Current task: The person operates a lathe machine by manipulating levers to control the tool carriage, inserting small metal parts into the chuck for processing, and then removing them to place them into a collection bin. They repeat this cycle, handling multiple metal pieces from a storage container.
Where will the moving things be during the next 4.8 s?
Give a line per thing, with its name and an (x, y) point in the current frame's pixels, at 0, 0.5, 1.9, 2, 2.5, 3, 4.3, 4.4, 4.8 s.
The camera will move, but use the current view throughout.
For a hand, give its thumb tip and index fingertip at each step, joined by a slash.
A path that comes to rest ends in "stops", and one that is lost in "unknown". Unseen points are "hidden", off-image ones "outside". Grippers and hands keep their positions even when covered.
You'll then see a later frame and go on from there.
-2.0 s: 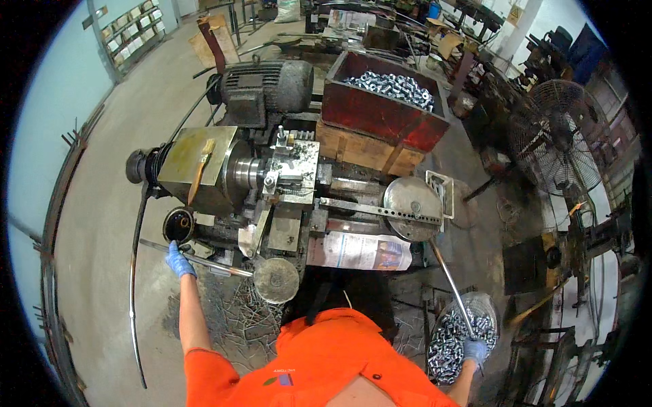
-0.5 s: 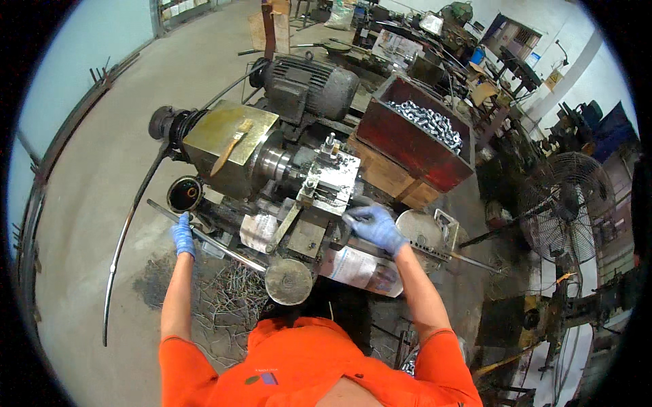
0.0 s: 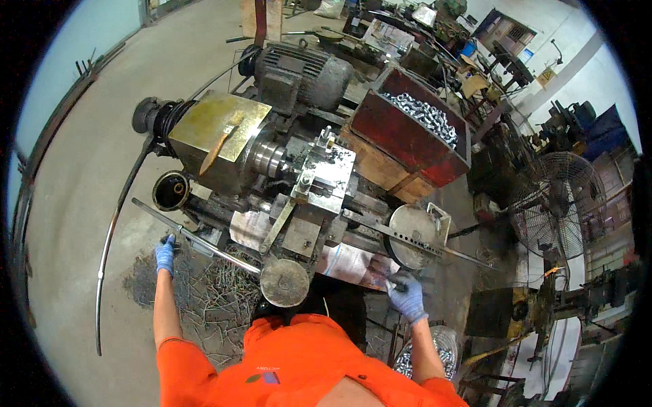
long curved chuck lever: (110, 244) (110, 244) (136, 240) (137, 240) (137, 231) (126, 268) stops
small metal part: (286, 166) (286, 166) (284, 162) (284, 163) (338, 147) hidden hidden hidden hidden
left hand: (170, 232)/(174, 236) (206, 237)/(199, 237) (134, 263)/(133, 277) (137, 263)/(135, 277) (147, 233)/(132, 220) (226, 160)/(217, 137) (205, 147)/(202, 129) (209, 143)/(203, 122) (156, 146)/(152, 137)
right hand: (389, 282)/(392, 278) (378, 297)/(382, 294) (268, 178)/(289, 171) (270, 178)/(288, 172) (334, 152)/(348, 148) (393, 229)/(402, 217) (435, 299)/(439, 300) (451, 307)/(451, 310) (418, 342)/(421, 345)

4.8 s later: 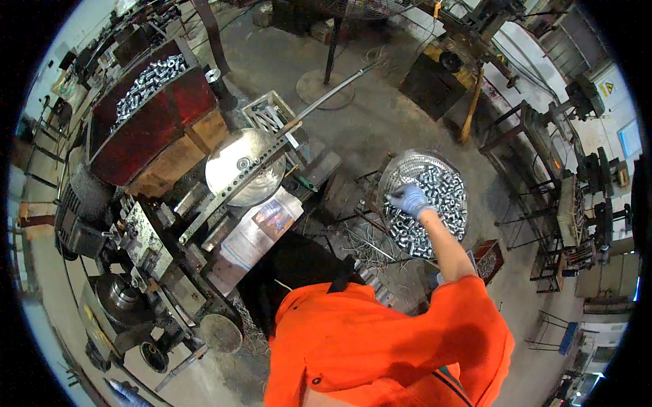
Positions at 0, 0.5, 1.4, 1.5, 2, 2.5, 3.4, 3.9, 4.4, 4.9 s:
long curved chuck lever: (138, 387) (147, 392) (172, 406) outside outside outside outside stops
steel carriage feed lever: (334, 92) (334, 92) (334, 92) (334, 92) (334, 92) (334, 92) (334, 92) (318, 103) (350, 100) (378, 148)
small metal part: (391, 195) (384, 188) (127, 283) (128, 279) (136, 275) (130, 284) stops
left hand: (110, 382)/(107, 378) (123, 386)/(122, 383) outside outside outside outside (207, 340)/(204, 346) (200, 360)/(197, 361) (165, 378)/(174, 375) (165, 366)/(172, 364)
right hand: (388, 199)/(396, 195) (382, 190)/(388, 183) (135, 300)/(134, 273) (135, 298)/(136, 271) (121, 284)/(131, 260) (110, 289)/(125, 275) (228, 158)/(237, 153) (316, 109)/(322, 103) (345, 109)/(352, 98) (431, 168)/(442, 166)

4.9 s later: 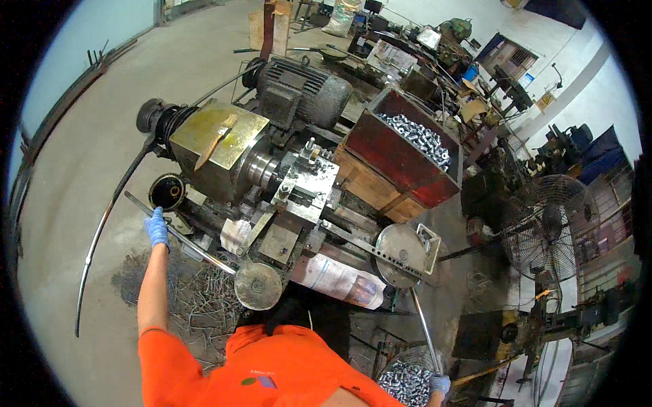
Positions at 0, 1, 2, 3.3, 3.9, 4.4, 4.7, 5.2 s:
steel carriage feed lever: (426, 332) (422, 331) (417, 336) (411, 343) (410, 341) (409, 341) (412, 344) (451, 299)
right hand: (435, 374)/(440, 380) (430, 378)/(435, 382) (426, 382)/(428, 385) (419, 388)/(423, 390) (417, 388)/(421, 391) (415, 387)/(419, 391) (411, 361)/(421, 362) (453, 298)/(462, 299)

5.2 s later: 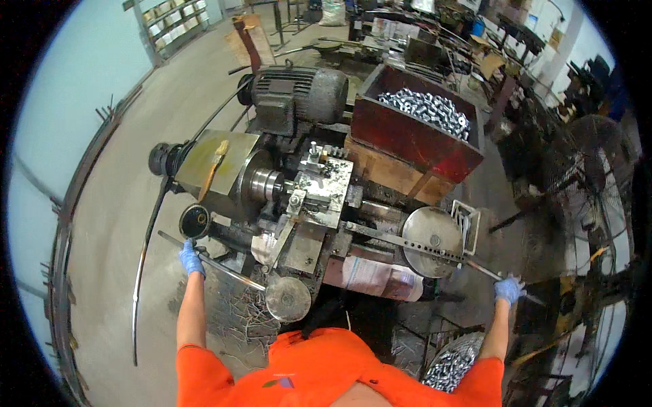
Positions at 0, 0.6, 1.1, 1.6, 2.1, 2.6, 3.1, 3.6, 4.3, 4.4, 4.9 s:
long curved chuck lever: (142, 265) (142, 265) (142, 265) (142, 265) (142, 265) (142, 265) (139, 256) (163, 266) (166, 239) (166, 231) (169, 206)
steel carriage feed lever: (499, 279) (502, 253) stops
small metal part: (288, 187) (288, 187) (288, 187) (288, 187) (288, 187) (305, 177) (304, 175) (285, 185) hidden hidden hidden
left hand: (189, 238)/(195, 241) (193, 238)/(200, 239) (184, 246)/(197, 249) (233, 261)/(231, 260) (234, 267)/(230, 266) (134, 254)/(131, 250) (128, 262)/(133, 272) (168, 284)/(166, 293) (171, 257)/(169, 261) (170, 253)/(168, 258) (164, 249)/(168, 248)
right hand: (501, 278)/(511, 277) (452, 245)/(462, 239) (358, 272)/(365, 248) (411, 336)/(421, 336) (422, 296)/(428, 295) (303, 179)/(327, 175) (301, 175)/(314, 174) (272, 202)/(293, 192) (371, 154)/(384, 135) (395, 189)/(406, 174) (476, 343)/(478, 349)

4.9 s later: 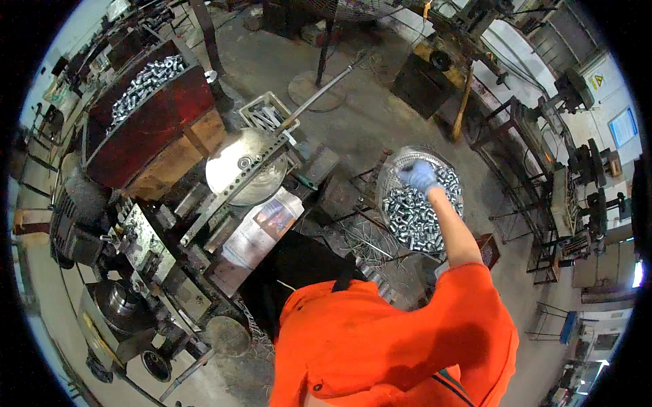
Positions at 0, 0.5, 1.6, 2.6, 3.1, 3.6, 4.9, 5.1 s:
long curved chuck lever: (138, 388) (150, 397) (159, 405) outside outside outside outside outside
small metal part: hidden (386, 204) (389, 174) (124, 290) (123, 296) (126, 289) stops
left hand: outside/(178, 402) outside/(180, 406) (175, 402)/(186, 405) outside outside outside (185, 391)/(182, 389) (140, 390)/(131, 390)
right hand: (393, 171)/(402, 171) (385, 216)/(394, 202) (392, 177)/(386, 175) (132, 301)/(133, 274) (112, 297)/(126, 281) (122, 289)/(129, 270) (325, 108)/(324, 86) (324, 109)/(325, 87)

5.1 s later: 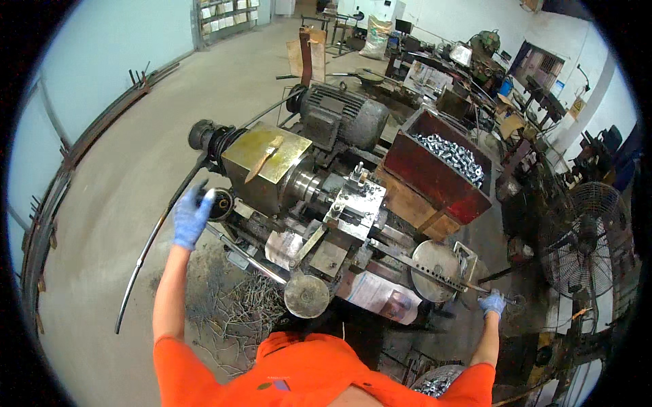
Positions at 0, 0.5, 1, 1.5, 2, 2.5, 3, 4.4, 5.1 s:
wooden-handled brush: (264, 158) (267, 164) (308, 210) (265, 165) stops
steel carriage feed lever: (487, 292) (483, 326) (483, 326) (472, 335) (461, 342) (455, 347) (452, 351) (447, 357) (445, 356)
steel cross-slide lever with round hub: (236, 249) (236, 249) (236, 249) (236, 249) (236, 249) (226, 247) stops
lathe tool carriage: (357, 207) (354, 205) (352, 207) (351, 204) (348, 204) (347, 203) stops
left hand: (211, 194)/(204, 179) (262, 180)/(261, 167) (303, 225)/(303, 212) (259, 182)/(259, 168) (218, 215)/(214, 203) (212, 229)/(216, 245) (219, 229)/(222, 243) (215, 227)/(223, 237) (215, 227)/(222, 234)
right hand: (479, 300)/(494, 290) (469, 324)/(486, 319) (469, 324)/(485, 320) (463, 335)/(476, 334) (467, 383)/(473, 385) (458, 398)/(466, 401) (457, 400)/(463, 404) (450, 405)/outside outside

